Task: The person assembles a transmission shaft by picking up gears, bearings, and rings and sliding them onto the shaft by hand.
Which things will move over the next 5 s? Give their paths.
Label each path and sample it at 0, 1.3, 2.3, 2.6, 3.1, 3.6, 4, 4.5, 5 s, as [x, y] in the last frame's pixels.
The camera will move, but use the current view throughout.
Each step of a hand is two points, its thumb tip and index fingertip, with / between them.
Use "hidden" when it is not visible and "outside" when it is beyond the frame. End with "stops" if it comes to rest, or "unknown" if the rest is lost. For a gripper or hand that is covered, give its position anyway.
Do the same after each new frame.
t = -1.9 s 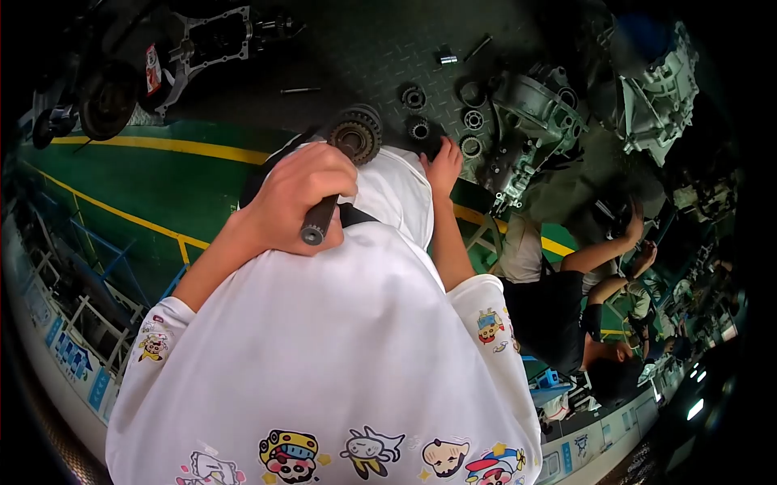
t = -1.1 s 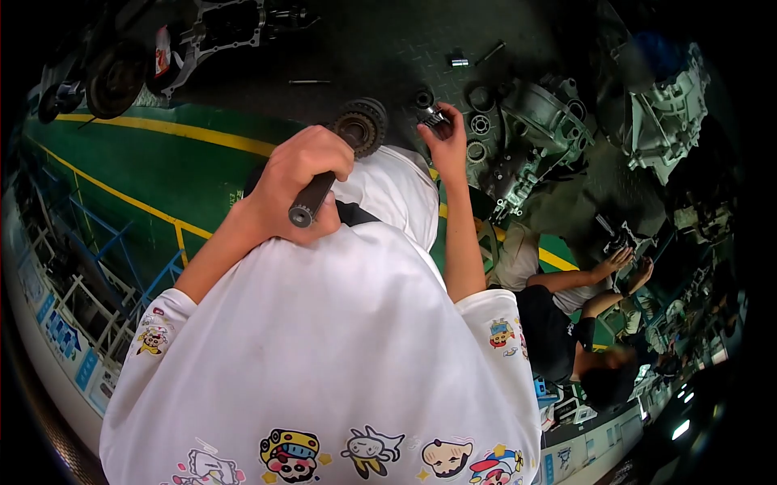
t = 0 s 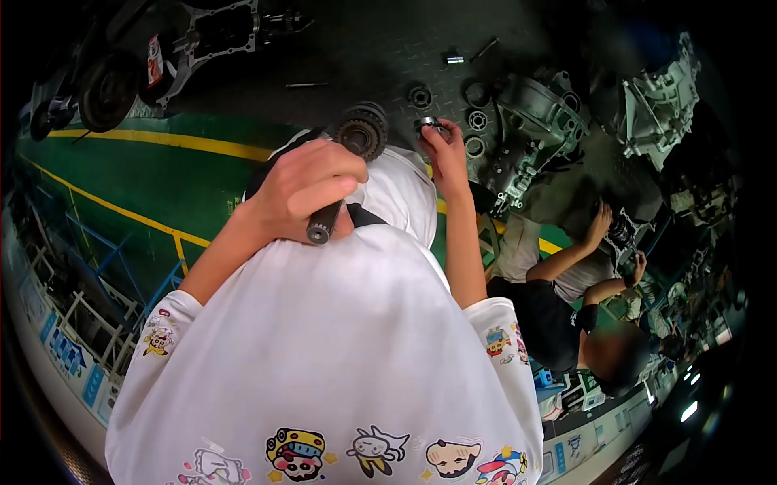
long steel transmission shaft with gears: [358, 136] [362, 118] [325, 130] [342, 74] [343, 62] [347, 72] [413, 137] [441, 140] [381, 188]
helical gear with shiny collar: [430, 130] [388, 203] [357, 127] [346, 81] [333, 54] [341, 67] [353, 108] hidden hidden
left hand: [345, 197]/[354, 185] [369, 190]/[378, 154] [333, 149]/[362, 129] [321, 25]/[361, 21] outside/[215, 5] outside/[209, 38] [322, 122]/[351, 126] [372, 205]/[378, 104] [349, 169]/[369, 170]
right hand: [427, 129]/[434, 120] [359, 272]/[393, 213] [362, 131]/[365, 91] [375, 113]/[392, 67] [407, 127]/[415, 104] [341, 117]/[361, 65] [344, 134]/[359, 92] [356, 142]/[377, 100] [346, 137]/[353, 106]

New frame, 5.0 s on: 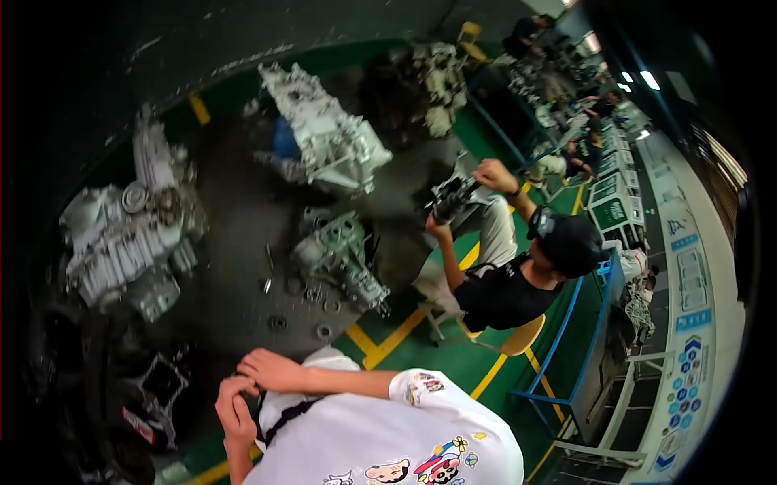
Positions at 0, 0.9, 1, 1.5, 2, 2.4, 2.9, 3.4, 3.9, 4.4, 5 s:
long steel transmission shaft with gears: [256, 388] [240, 414] [247, 393] [244, 381] [245, 385] [245, 383] [252, 378] [244, 399] [256, 378] [250, 385] [251, 391]
helical gear with shiny collar: hidden [226, 414] [233, 385] [267, 354] [286, 336] [295, 328] stops
thin steel ring: hidden hidden hidden hidden hidden hidden hidden hidden [254, 376] [247, 387] [264, 318]
left hand: [239, 392]/[249, 387] [249, 400]/[245, 386] [252, 390]/[248, 396] [241, 380]/[240, 392] [231, 391]/[233, 405] [212, 377]/[226, 393] [223, 365]/[235, 381] [230, 390]/[245, 368] [254, 379]/[249, 355] [267, 380]/[260, 373] [243, 386]/[236, 400]
right hand: [255, 384]/[242, 370] [228, 424]/[204, 395] [227, 402]/[212, 369] [298, 338]/[296, 323] [290, 335]/[282, 321] [263, 387]/[244, 372] [263, 376]/[246, 358] [264, 385]/[243, 368] [263, 394]/[236, 374] [255, 406]/[226, 387] [267, 341]/[262, 311]

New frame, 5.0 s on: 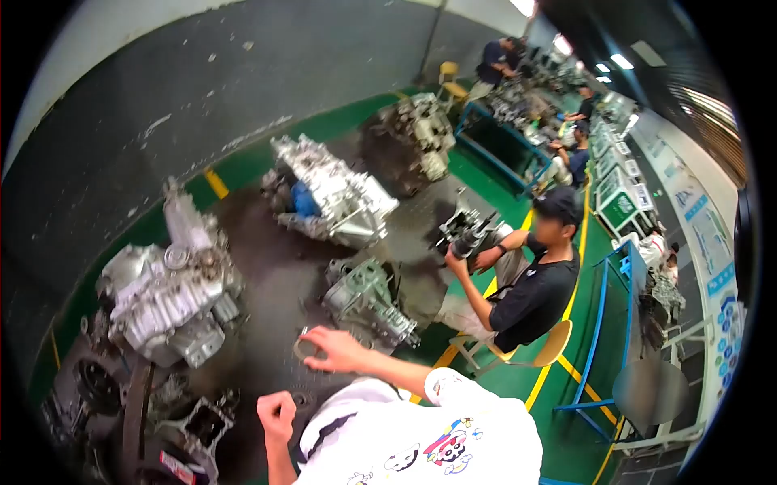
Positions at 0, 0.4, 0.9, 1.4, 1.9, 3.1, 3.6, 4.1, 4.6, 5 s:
long steel transmission shaft with gears: [299, 403] [288, 393] [296, 393] [300, 418] [267, 435] [252, 475] [242, 460] [271, 439] [275, 444] [276, 446]
thin steel ring: [306, 348] [339, 361] [331, 351] stops
left hand: [291, 398]/[285, 413] [276, 417]/[285, 436] [279, 430]/[300, 448] [265, 442]/[289, 457] [196, 466]/[214, 479] [211, 481]/outside [169, 469]/[179, 477] [179, 440]/[190, 452] stops
right hand: [310, 364]/[304, 339] [338, 367]/[336, 353] [328, 374]/[315, 364] [313, 402]/[305, 400] [306, 412]/[303, 410] [301, 450]/[301, 443] [318, 426]/[316, 422] [333, 426]/[334, 420] [337, 436]/[339, 430] [337, 439]/[338, 433]

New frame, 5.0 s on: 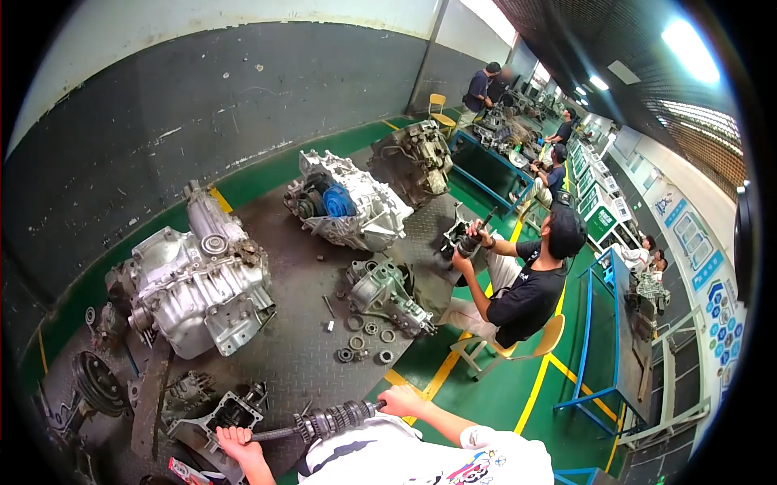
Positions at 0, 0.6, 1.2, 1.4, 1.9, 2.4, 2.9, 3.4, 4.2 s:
left hand: [214, 426]/[228, 441] [211, 426]/[226, 441] [213, 428]/[225, 440] [213, 427]/[225, 440] [214, 429]/[225, 442] [213, 429]/[226, 443] [207, 425]/[222, 441] [217, 415]/[238, 435] [261, 409]/[278, 433]
right hand: [383, 409]/[382, 404] [381, 410]/[382, 405] [380, 412]/[383, 409] [381, 412]/[381, 408] [379, 413]/[381, 409] [379, 412]/[381, 408] [374, 410]/[374, 408] [376, 412]/[374, 409] [346, 414]/[347, 408]

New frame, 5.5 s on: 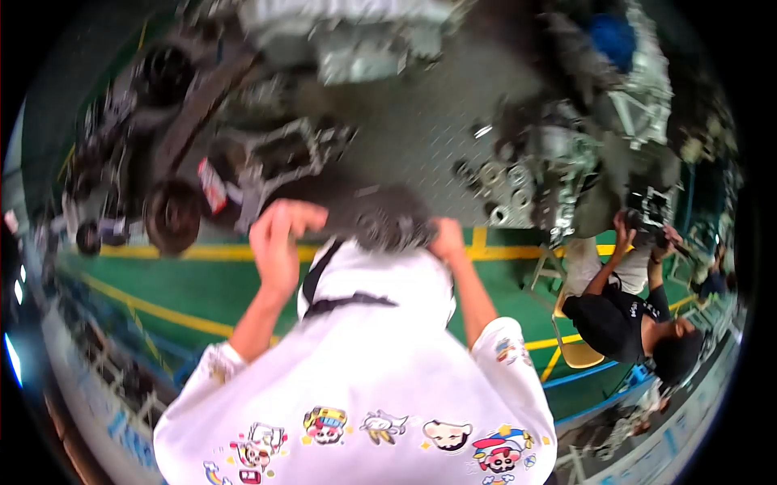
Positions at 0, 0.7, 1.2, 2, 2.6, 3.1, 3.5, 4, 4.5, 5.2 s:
long steel transmission shaft with gears: [382, 229] [373, 222] [374, 218] [344, 233] [355, 229] [367, 215] [388, 226] [412, 227] [418, 235] hidden
left hand: [281, 205]/[301, 228] [307, 208]/[311, 220] [309, 210]/[314, 222] [261, 251]/[260, 255] [302, 251]/[303, 256] [316, 238]/[313, 250] [377, 234]/[353, 257] [416, 228]/[389, 240] [419, 240]/[389, 250] [421, 268]/[402, 261]
right hand: [427, 241]/[427, 224] [440, 228]/[443, 220] [438, 217]/[440, 208] [397, 211]/[393, 204] [382, 206]/[380, 196] [404, 204]/[400, 187] [406, 212]/[406, 195] [411, 212]/[414, 199] [412, 218]/[419, 212] [394, 222]/[389, 205]

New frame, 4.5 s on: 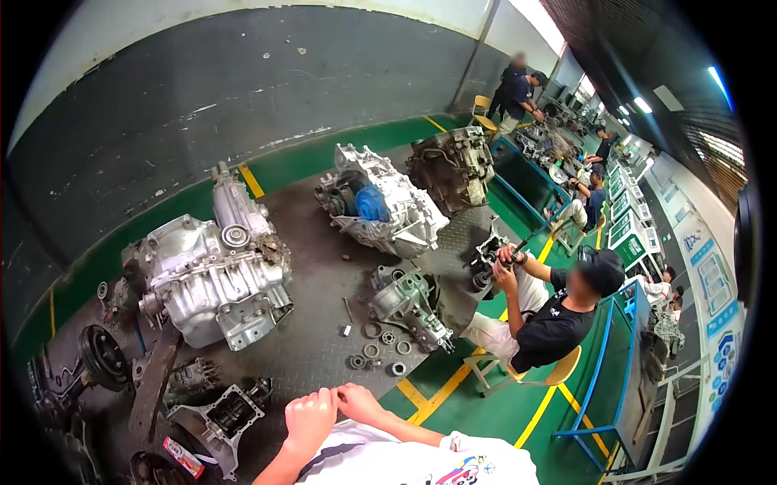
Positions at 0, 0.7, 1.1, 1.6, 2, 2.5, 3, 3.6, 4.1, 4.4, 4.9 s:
long steel transmission shaft with gears: [339, 399] hidden hidden hidden hidden hidden [343, 413] [326, 414] [335, 406] stops
left hand: [333, 393]/[324, 406] [348, 407]/[336, 410] [352, 409]/[339, 409] [357, 412]/[346, 422] [352, 407]/[343, 406] [351, 405]/[342, 394] [353, 408]/[354, 406] [390, 417]/[377, 406] [393, 394]/[383, 391] [398, 405]/[388, 401] [400, 405]/[388, 399]
right hand: [333, 398]/[336, 394] [325, 406]/[316, 400] [327, 402]/[322, 402] [329, 402]/[324, 403] [334, 406]/[328, 397] [343, 402]/[337, 392] [341, 421]/[330, 410] [351, 408]/[356, 401] [357, 399]/[365, 395] [362, 397]/[372, 394] [367, 390]/[378, 390]

